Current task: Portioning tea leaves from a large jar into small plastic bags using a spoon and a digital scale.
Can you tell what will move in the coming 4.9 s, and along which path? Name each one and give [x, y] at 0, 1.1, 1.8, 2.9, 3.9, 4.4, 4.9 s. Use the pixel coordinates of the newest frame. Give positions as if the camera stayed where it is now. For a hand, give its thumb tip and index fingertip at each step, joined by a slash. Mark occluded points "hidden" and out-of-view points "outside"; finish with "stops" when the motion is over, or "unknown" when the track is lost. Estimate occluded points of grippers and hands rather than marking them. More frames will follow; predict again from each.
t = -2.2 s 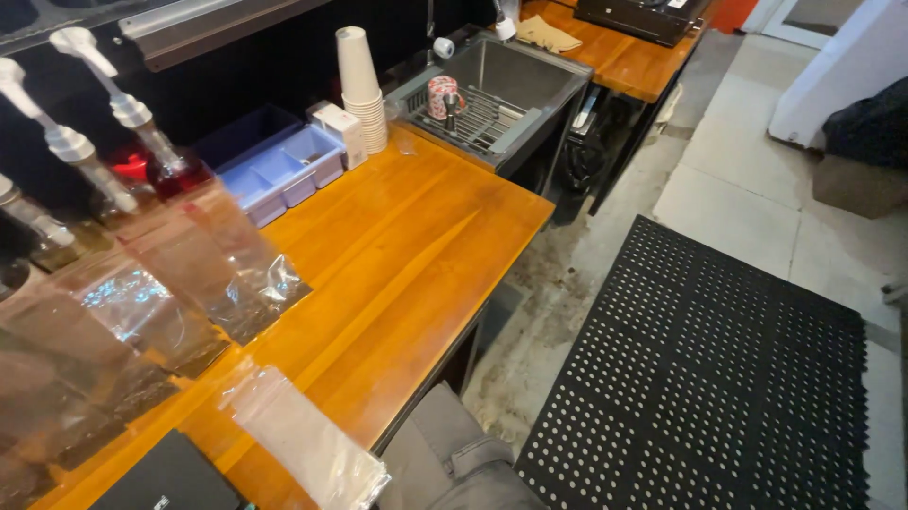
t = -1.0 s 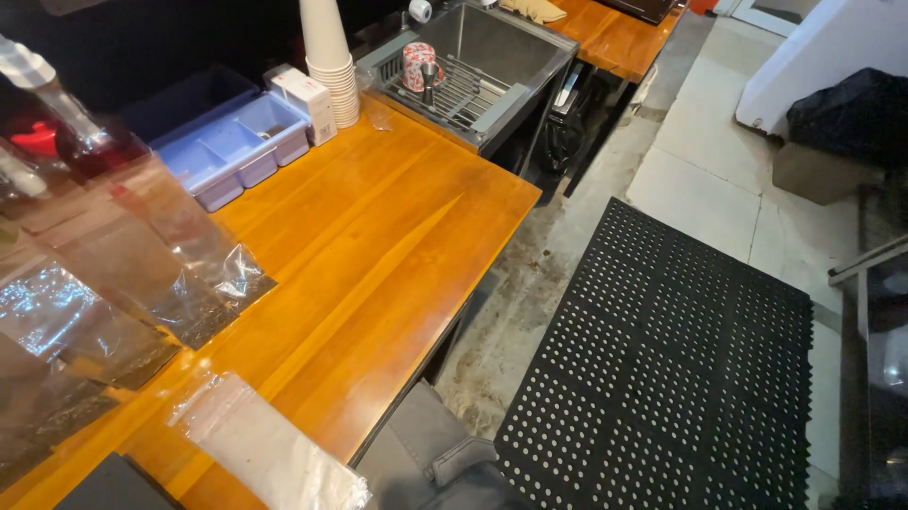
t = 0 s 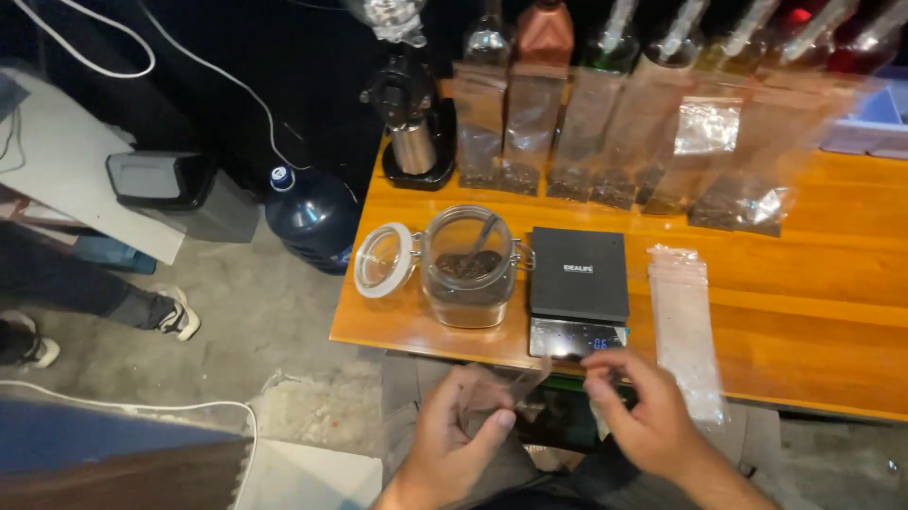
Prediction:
metal spoon: [480, 241] [480, 241] [480, 241] [480, 241] [467, 246] [452, 252] [507, 216]
small clear plastic bag: [514, 392] [518, 419] [540, 429] [514, 428] [422, 398] [424, 392] [429, 372]
left hand: [508, 410]/[500, 394] [504, 414]/[504, 383] [460, 397]/[470, 366] [482, 503]/[526, 482] [450, 409]/[441, 373] [444, 409]/[434, 371] [457, 405]/[447, 364]
right hand: [592, 382]/[585, 365] [569, 428]/[538, 410] [635, 452]/[605, 430] [524, 453]/[518, 471] [471, 223]/[487, 223] [452, 238]/[462, 254] [531, 164]/[519, 187]

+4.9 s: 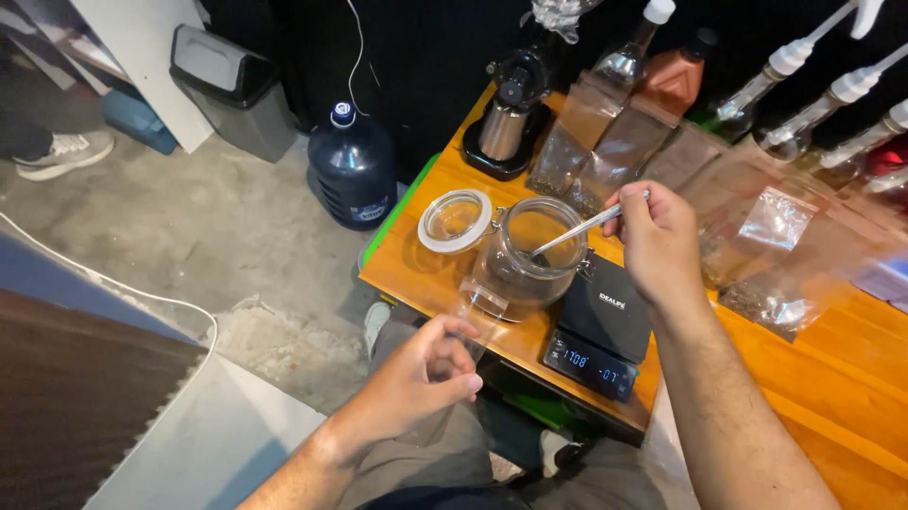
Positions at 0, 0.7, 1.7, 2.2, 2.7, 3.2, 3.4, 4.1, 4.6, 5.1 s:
metal spoon: [582, 228] [616, 219] [607, 259] [591, 291] [577, 280] [562, 214] [568, 219] [586, 234] [607, 232] [633, 220]
small clear plastic bag: [461, 340] [481, 326] [490, 340] [518, 343] [508, 351] [467, 329] [464, 320] [484, 324] [491, 336] [490, 334]
left hand: [479, 378]/[478, 339] [508, 353]/[503, 321] [519, 361]/[506, 330] [547, 382]/[543, 339] [534, 386]/[541, 344] [482, 353]/[492, 328] [472, 342]/[485, 324] [505, 351]/[505, 324] [489, 319]/[522, 324] [493, 311]/[525, 318]
right hand: [626, 190]/[605, 206] [693, 199]/[672, 203] [670, 216]/[650, 231] [644, 237]/[623, 259] [636, 224]/[616, 247] [621, 178]/[597, 189] [537, 229]/[536, 247] [665, 205]/[640, 209] [686, 208]/[661, 210] [721, 197]/[699, 194]

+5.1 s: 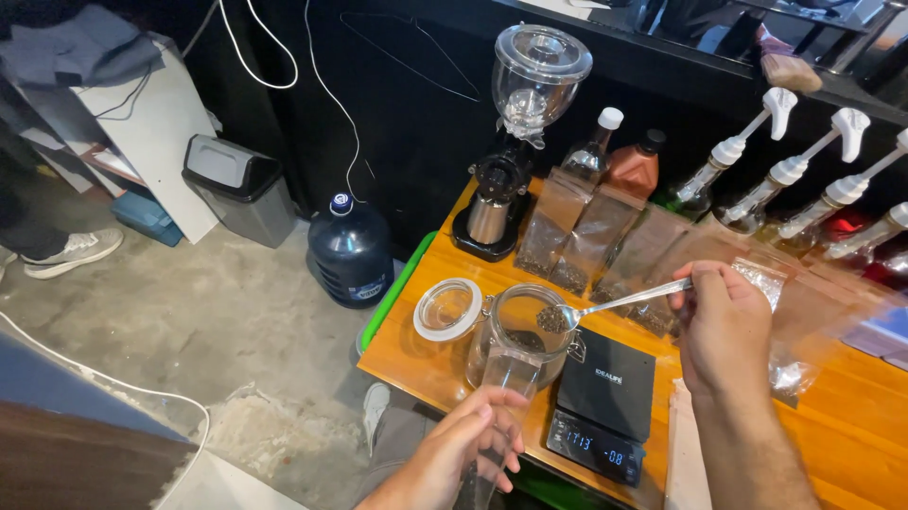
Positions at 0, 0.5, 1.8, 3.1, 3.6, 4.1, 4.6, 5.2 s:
metal spoon: [619, 302] [591, 336] hidden [588, 329] [577, 338] [561, 336] [564, 332] [608, 298]
small clear plastic bag: [492, 425] [491, 429] [455, 431] [477, 445] [482, 448] [473, 450] [472, 451] [469, 434]
left hand: [493, 401]/[526, 405] [494, 408]/[526, 407] [455, 403]/[492, 404] [490, 404]/[522, 402] [491, 400]/[522, 397] [479, 397]/[512, 393] [475, 396]/[508, 393] [470, 393]/[500, 388]
right hand: [696, 278]/[675, 276] [659, 295]/[634, 307] [521, 321]/[536, 350] [663, 292]/[641, 303] [633, 292]/[612, 310] [622, 288]/[601, 304] [625, 283]/[603, 299] [685, 280]/[665, 280]

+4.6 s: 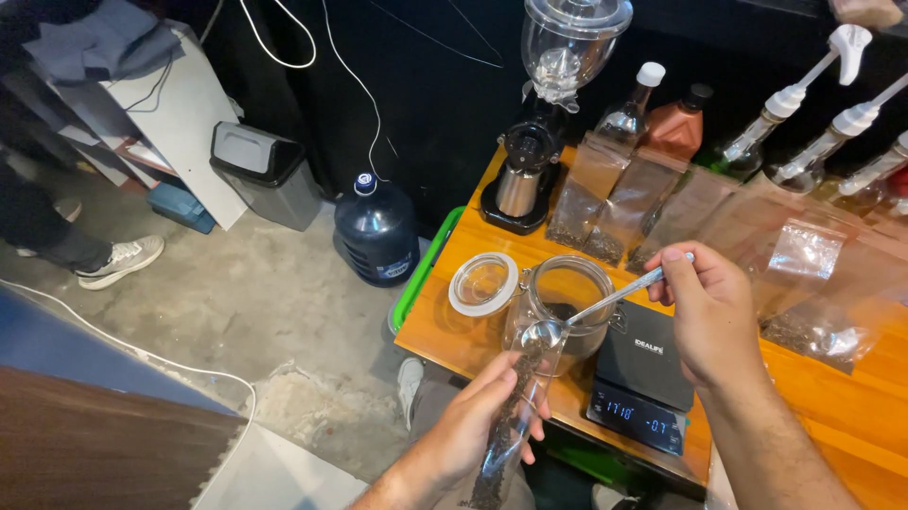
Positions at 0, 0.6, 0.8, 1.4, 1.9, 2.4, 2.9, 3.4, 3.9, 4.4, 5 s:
metal spoon: [603, 303] [648, 267] [634, 281] [618, 288] [635, 292] [618, 283] [599, 298] [580, 313] stops
small clear plastic bag: [511, 422] [508, 406] [504, 407] [504, 397] [515, 403] [506, 396] [569, 391] [699, 378] [683, 340] [672, 341] [672, 341]
left hand: [515, 370]/[547, 366] [509, 367]/[539, 361] [505, 367]/[534, 355] [501, 358]/[532, 353] [513, 363]/[545, 359] [491, 353]/[530, 345] [569, 382]/[617, 340] [603, 432]/[606, 391] [486, 488]/[491, 463] [486, 466]/[493, 439] [491, 461]/[493, 435]
right hand: [668, 251]/[645, 268] [735, 244]/[713, 246] [702, 245]/[679, 253] [696, 251]/[673, 260] [732, 254]/[705, 263] [692, 258]/[670, 260] [594, 377]/[591, 363] [725, 368]/[725, 377] [733, 343]/[737, 349] [864, 455]/[907, 447] [851, 453]/[867, 442]

